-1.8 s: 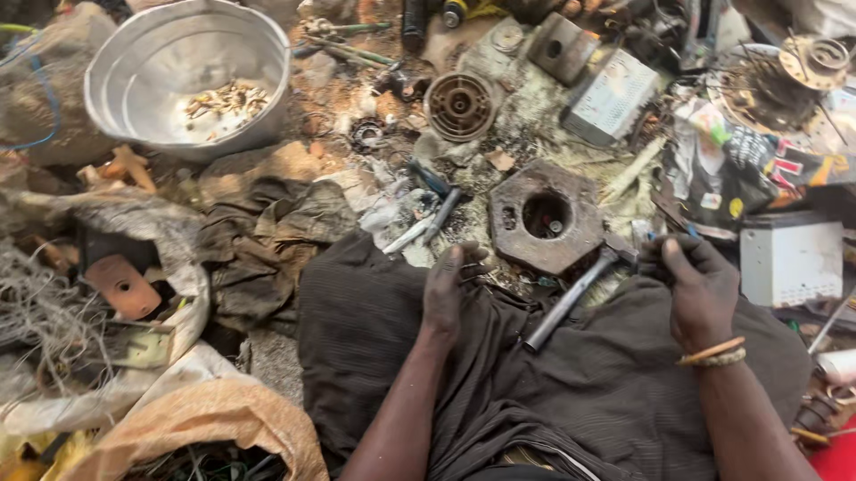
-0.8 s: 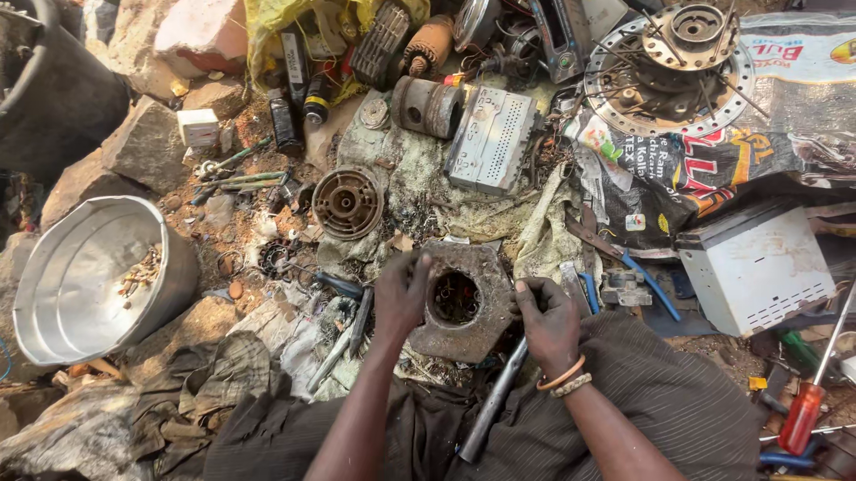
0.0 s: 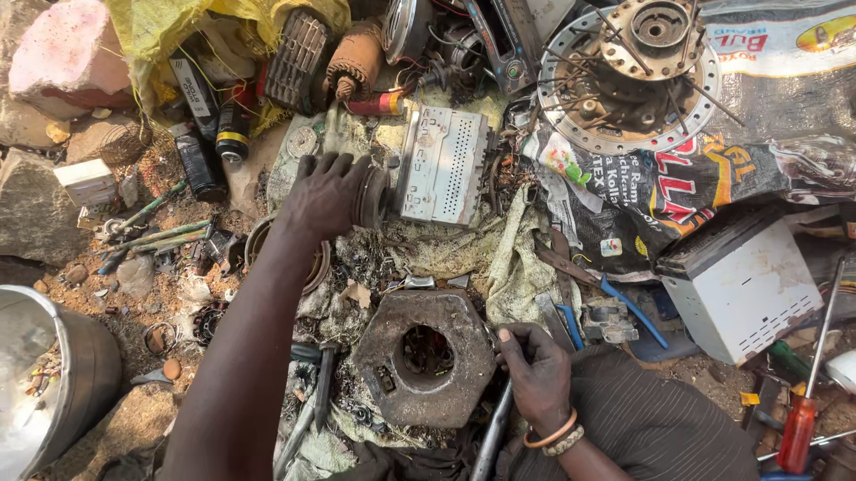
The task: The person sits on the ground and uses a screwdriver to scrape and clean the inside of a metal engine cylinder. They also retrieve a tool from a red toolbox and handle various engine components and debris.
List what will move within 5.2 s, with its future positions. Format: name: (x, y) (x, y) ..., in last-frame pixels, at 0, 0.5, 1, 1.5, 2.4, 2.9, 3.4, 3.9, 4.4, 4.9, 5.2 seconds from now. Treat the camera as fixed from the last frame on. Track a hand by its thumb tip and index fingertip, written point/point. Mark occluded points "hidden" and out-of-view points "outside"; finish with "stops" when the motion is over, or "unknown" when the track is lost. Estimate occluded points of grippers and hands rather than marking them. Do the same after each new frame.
metal engine piston: (358, 195) (347, 229) (410, 349) (423, 358) (429, 348) (433, 328) (429, 350) stops
left hand: (351, 215)/(368, 155) (362, 263)/(338, 191) (437, 360)/(389, 296) (428, 369)/(405, 313) (455, 363)/(407, 313) (420, 326)/(426, 276) (337, 368)/(329, 380) (377, 379)/(378, 381) (337, 331)/(336, 340) (340, 322)/(338, 332) (311, 334)/(310, 337)
right hand: (502, 334)/(501, 331) (507, 305)/(508, 306) (500, 282)/(501, 282) (445, 341)/(447, 295) (459, 344)/(454, 295) (482, 313)/(487, 290) (517, 287)/(520, 283) (527, 293)/(531, 292) (546, 295)/(548, 293) (544, 297)/(547, 295) (545, 288)/(547, 287)

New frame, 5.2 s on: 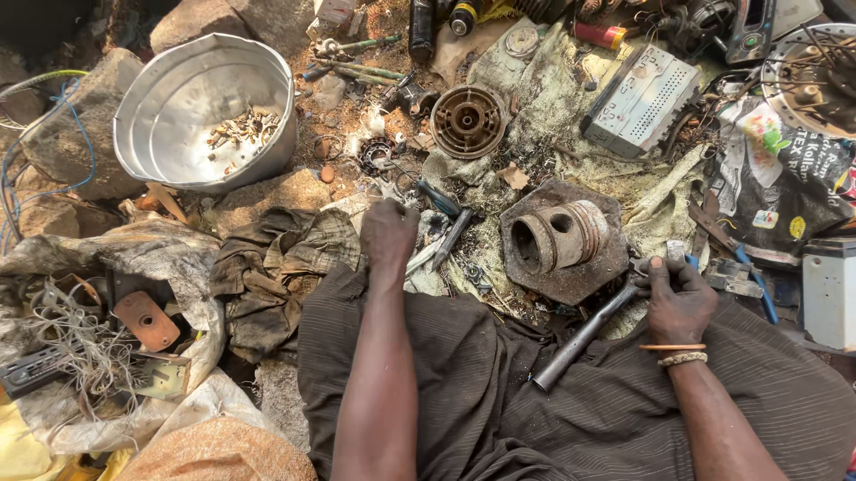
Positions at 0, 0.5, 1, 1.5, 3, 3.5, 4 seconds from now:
left hand: (409, 214)/(404, 217) (109, 325)/(59, 332) (401, 172)/(405, 173) (388, 165)/(382, 167) unknown
right hand: (654, 259)/(653, 261) (633, 248)/(633, 251) (662, 283)/(662, 284) (681, 289)/(678, 298) outside outside outside

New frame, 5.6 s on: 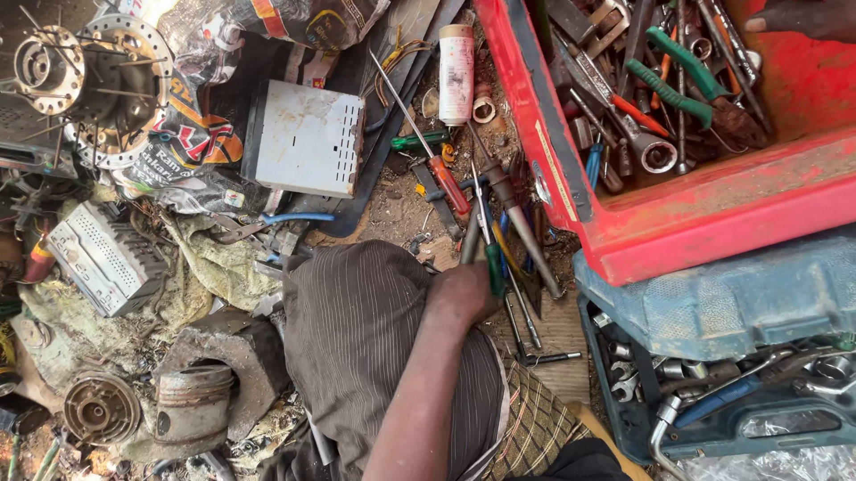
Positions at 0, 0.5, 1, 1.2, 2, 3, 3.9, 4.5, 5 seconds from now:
left hand: (485, 295)/(475, 276) (343, 261)/(322, 238) (515, 368)/(524, 358) (415, 390)/(424, 366) (275, 243)/(280, 249) (633, 112)/(622, 102) (551, 259)/(566, 239) (574, 247)/(592, 247) (570, 200)/(567, 200)

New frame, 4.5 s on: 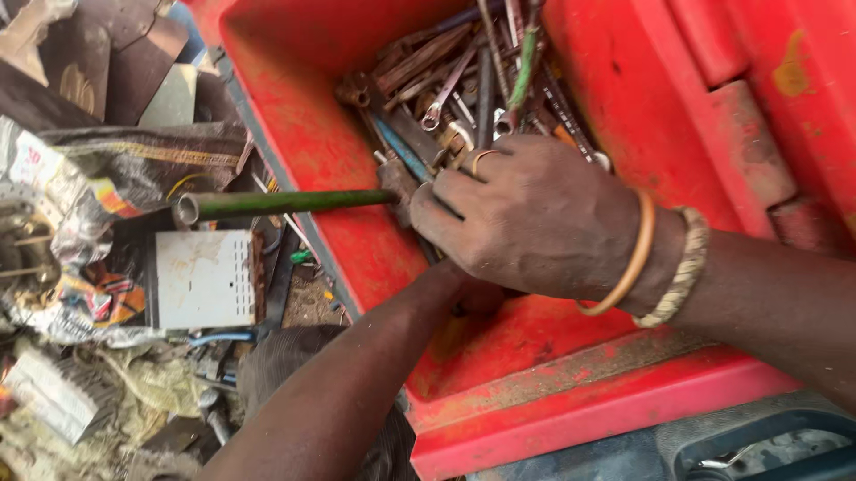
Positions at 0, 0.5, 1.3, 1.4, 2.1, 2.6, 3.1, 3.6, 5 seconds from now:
light blue handled screwdriver: hidden hidden (377, 252) (380, 252) (356, 347) (317, 388) (290, 415) (302, 410) (365, 422)
left hand: (515, 285)/(535, 280) (470, 280)/(473, 273) (368, 287)/(354, 248) (371, 286)/(355, 248) (349, 382)/(322, 359) outside outside outside outside
right hand: (456, 220)/(432, 197) (473, 210)/(456, 185) (480, 179)/(456, 160) (477, 186)/(455, 161) (472, 184)/(444, 121) (449, 243)/(404, 228) (305, 421)/(254, 436) (303, 408)/(288, 410) (373, 428)/(350, 438)

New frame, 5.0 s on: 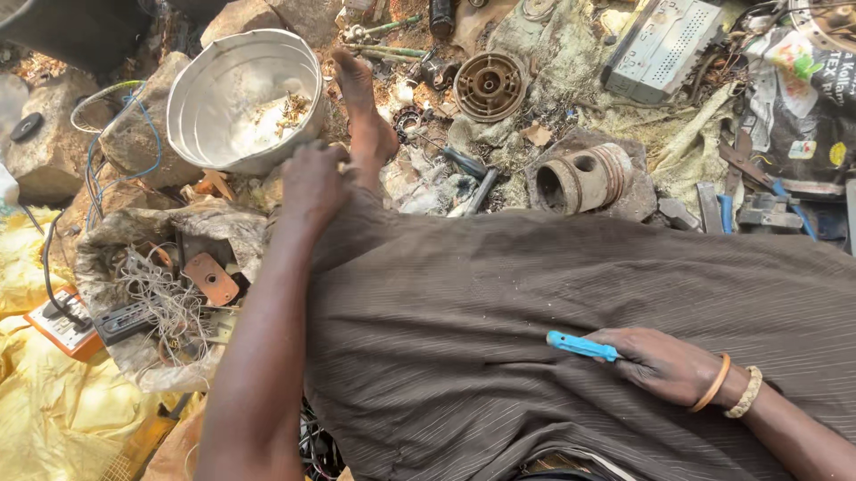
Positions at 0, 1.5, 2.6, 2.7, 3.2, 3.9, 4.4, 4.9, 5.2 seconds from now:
metal engine piston: (583, 180) (583, 180) (601, 189) (600, 191) (592, 191) (571, 192) (567, 192) (567, 195) (575, 194)
light blue handled screwdriver: (599, 351) (724, 271) (739, 230) (738, 209) (707, 224) (684, 219) (667, 214) (618, 248) (631, 242)
left hand: (364, 175)/(352, 167) (562, 289)/(555, 280) (588, 246)/(594, 180) (581, 253)/(590, 183) (578, 257)/(558, 177) (558, 244)/(525, 171) (553, 252)/(524, 174) (569, 235)/(523, 181) (585, 241)/(529, 174)
right hand: (621, 371)/(584, 340) (694, 271)/(678, 267) (719, 235)/(802, 197) (716, 217)/(811, 176) (689, 229)/(789, 199) (689, 222)/(720, 214) (666, 223)/(718, 204) (619, 259)/(632, 250) (629, 256)/(636, 238)

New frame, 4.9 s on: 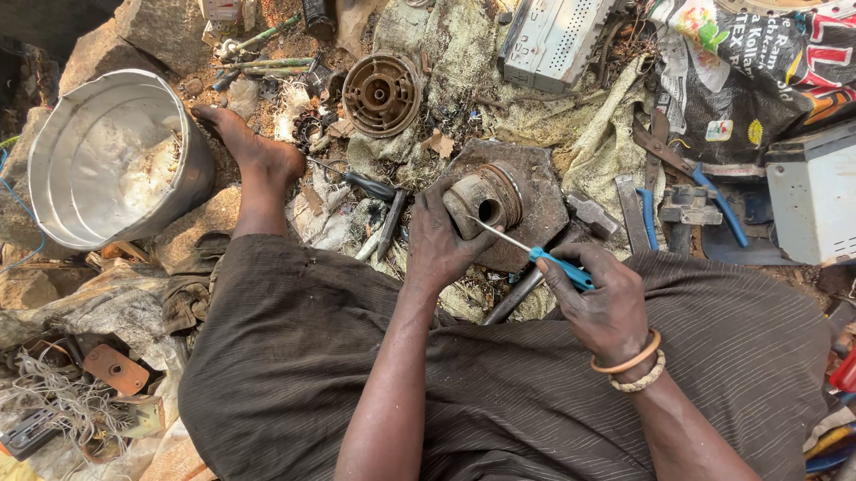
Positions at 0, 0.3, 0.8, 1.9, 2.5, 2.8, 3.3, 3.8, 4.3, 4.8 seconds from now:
metal engine piston: (483, 202) (492, 201) (498, 191) (445, 217) (445, 217) (445, 217) (445, 217) (445, 217) (445, 217) (500, 202)
light blue handled screwdriver: (542, 255) (549, 252) (543, 213) (567, 198) (586, 203) (567, 188) (569, 178) (591, 130) (472, 132) (470, 188)
flat metal file: (631, 214) (631, 214) hidden (655, 199) (695, 198) (645, 214) (807, 222) (681, 147) (726, 102) (627, 241)
left hand: (501, 235)/(447, 182) (517, 240)/(450, 175) (532, 220)/(460, 191) (595, 178)/(574, 181) (598, 175)/(573, 202) (578, 161)/(560, 187) (577, 154)/(572, 177) (592, 111)/(587, 150) (479, 111)/(502, 147) (516, 208)/(470, 192)
right hand: (542, 268)/(557, 254) (549, 269)/(554, 247) (540, 227)/(547, 211) (638, 240)/(670, 199) (671, 217)/(673, 183) (626, 252)/(652, 205) (738, 246)/(738, 214) (674, 200)/(686, 159) (714, 158)/(717, 136) (620, 261)/(625, 244)

